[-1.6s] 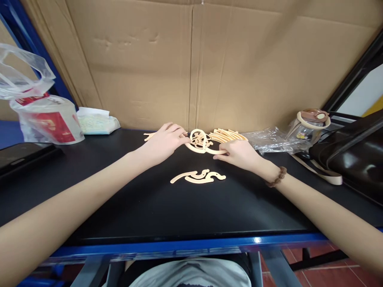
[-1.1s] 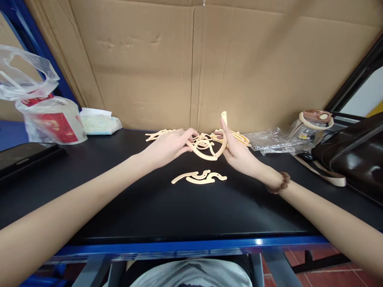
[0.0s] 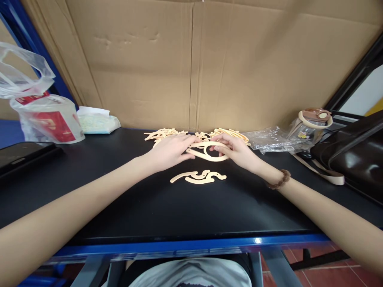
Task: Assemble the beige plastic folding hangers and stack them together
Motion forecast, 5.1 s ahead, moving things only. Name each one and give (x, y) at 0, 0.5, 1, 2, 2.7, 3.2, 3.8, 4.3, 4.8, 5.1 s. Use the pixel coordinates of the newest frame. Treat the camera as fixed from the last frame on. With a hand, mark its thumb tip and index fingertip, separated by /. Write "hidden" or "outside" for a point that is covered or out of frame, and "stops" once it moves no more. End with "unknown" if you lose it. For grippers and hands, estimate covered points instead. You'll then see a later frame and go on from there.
beige folding hanger: (209, 151) (207, 149) (210, 150) (223, 158) (209, 153) (210, 150) (208, 152) (209, 150) stops
left hand: (196, 156)/(199, 144) (196, 150)/(195, 145) (199, 148)/(198, 143) (200, 172)/(199, 168) (199, 142)/(197, 146) (199, 138)/(196, 140) (199, 138)/(196, 138) (198, 138)/(198, 133) stops
right hand: (215, 147)/(210, 142) (212, 160)/(207, 141) (212, 150)/(209, 144) (231, 129)/(232, 132) (214, 149)/(210, 148) (217, 141)/(215, 140) (214, 146)/(210, 147) (216, 143)/(212, 144) stops

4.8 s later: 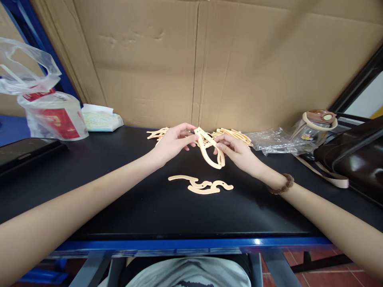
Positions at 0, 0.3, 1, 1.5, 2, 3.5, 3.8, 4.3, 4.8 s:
beige folding hanger: (211, 150) (212, 149) (212, 150) (213, 154) (214, 151) (223, 156) (223, 158) (219, 156) (222, 157)
beige S-shaped hanger clip: (190, 179) (190, 179) (190, 179) (190, 179) (190, 179) (190, 179) (190, 179) (190, 179) (208, 162)
left hand: (201, 136)/(199, 133) (201, 137)/(201, 132) (201, 137)/(199, 132) (201, 137)/(200, 133) (201, 139)/(199, 136) (194, 157)/(190, 160) (196, 161)/(194, 164) (181, 150)/(191, 153) (207, 166)/(203, 167)
right hand: (218, 144)/(212, 144) (218, 142)/(213, 144) (217, 143)/(213, 145) (216, 145)/(211, 146) (219, 142)/(214, 139) (233, 160)/(247, 167) (234, 161)/(244, 165) (208, 184)/(203, 179) (208, 157)/(207, 160)

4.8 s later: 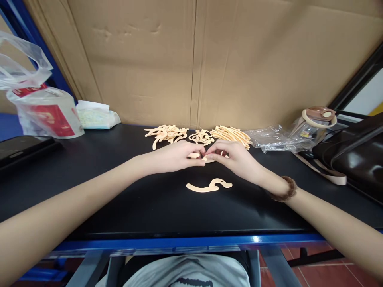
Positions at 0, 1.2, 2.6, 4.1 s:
beige folding hanger: (221, 155) (206, 145) (206, 151) (212, 150)
beige S-shaped hanger clip: (207, 159) (199, 139) (197, 147) (198, 150)
left hand: (206, 164)/(201, 165) (198, 146)/(181, 147) (196, 152)/(180, 152) (197, 161)/(204, 145)
right hand: (207, 155)/(206, 157) (212, 150)/(211, 151) (210, 153)/(211, 155) (214, 155)/(215, 147)

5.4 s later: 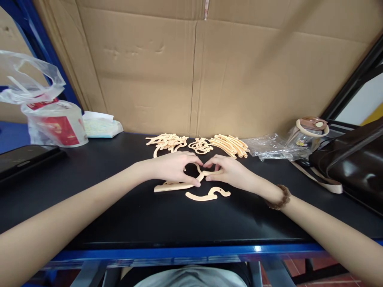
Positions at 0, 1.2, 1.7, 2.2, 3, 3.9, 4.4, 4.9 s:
beige folding hanger: (200, 175) (172, 170) (172, 165) (166, 165) (167, 164) (203, 172) (195, 170) (214, 176)
beige S-shaped hanger clip: (210, 195) (224, 173) (222, 167) (223, 170) (223, 175) (222, 170) hidden hidden
left hand: (201, 186)/(203, 169) (205, 182)/(207, 177) (211, 184)/(200, 179) (208, 166)/(197, 169) (209, 173)/(200, 174) (205, 177)/(211, 166) (206, 177)/(207, 175) (210, 189)/(214, 172)
right hand: (205, 177)/(204, 169) (219, 174)/(222, 174) (222, 171)/(220, 171) (216, 170)/(209, 169) (214, 179)/(211, 182) (234, 166)/(233, 176) (221, 182)/(215, 178) (219, 165)/(214, 164)

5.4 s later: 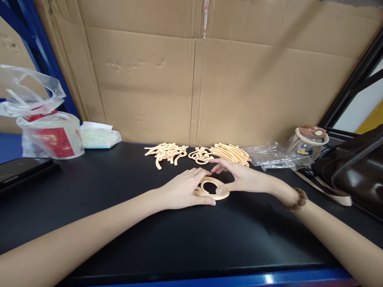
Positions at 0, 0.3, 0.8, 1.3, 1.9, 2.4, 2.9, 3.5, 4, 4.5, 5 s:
beige folding hanger: (212, 188) (206, 187) (143, 193) (125, 176) (122, 173) stops
beige curved hanger arm: hidden hidden hidden hidden hidden (226, 157) (208, 169) (211, 185) stops
pair of beige hanger clips: hidden hidden hidden hidden hidden hidden hidden (154, 147) (196, 184) (190, 182) (190, 182)
beige hanger hook: hidden hidden hidden hidden hidden hidden hidden hidden (202, 151) (207, 181) (211, 198)
left hand: (216, 205)/(213, 179) (208, 202)/(208, 179) (135, 203)/(146, 189) (130, 183)/(144, 166) (170, 168)/(171, 162) (161, 153)/(164, 154) (165, 153)/(158, 157) (153, 147)/(151, 152) (177, 180)/(183, 186) (187, 170)/(188, 165) (179, 172)/(182, 161)
right hand: (217, 193)/(207, 162) (217, 199)/(205, 163) (214, 183)/(209, 174) (213, 180)/(208, 175) (229, 163)/(233, 161) (232, 159)/(233, 160) (218, 171)/(216, 176) (204, 160)/(207, 162) (198, 146)/(202, 154) (212, 185)/(215, 189) (232, 160)/(230, 158)

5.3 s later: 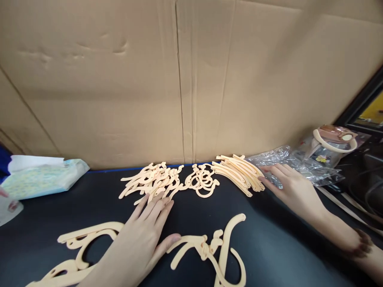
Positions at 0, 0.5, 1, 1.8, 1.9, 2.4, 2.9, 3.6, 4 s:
beige curved hanger arm: hidden hidden hidden hidden (249, 167) (253, 169) (217, 237) (223, 229) (217, 229)
left hand: (181, 235)/(175, 203) (179, 221)/(171, 200) (178, 227)/(175, 203) (185, 219)/(180, 201) (187, 218)/(183, 199) (174, 199)/(168, 184) (197, 239)/(198, 209) (199, 249)/(207, 229) (204, 259)/(215, 234)
right hand: (263, 179)/(262, 173) (258, 183)/(249, 172) (262, 179)/(255, 168) (264, 179)/(265, 178) (266, 180)/(267, 181) (279, 182)/(271, 182) (249, 248)/(238, 233) (243, 242)/(229, 214) (244, 250)/(229, 228)

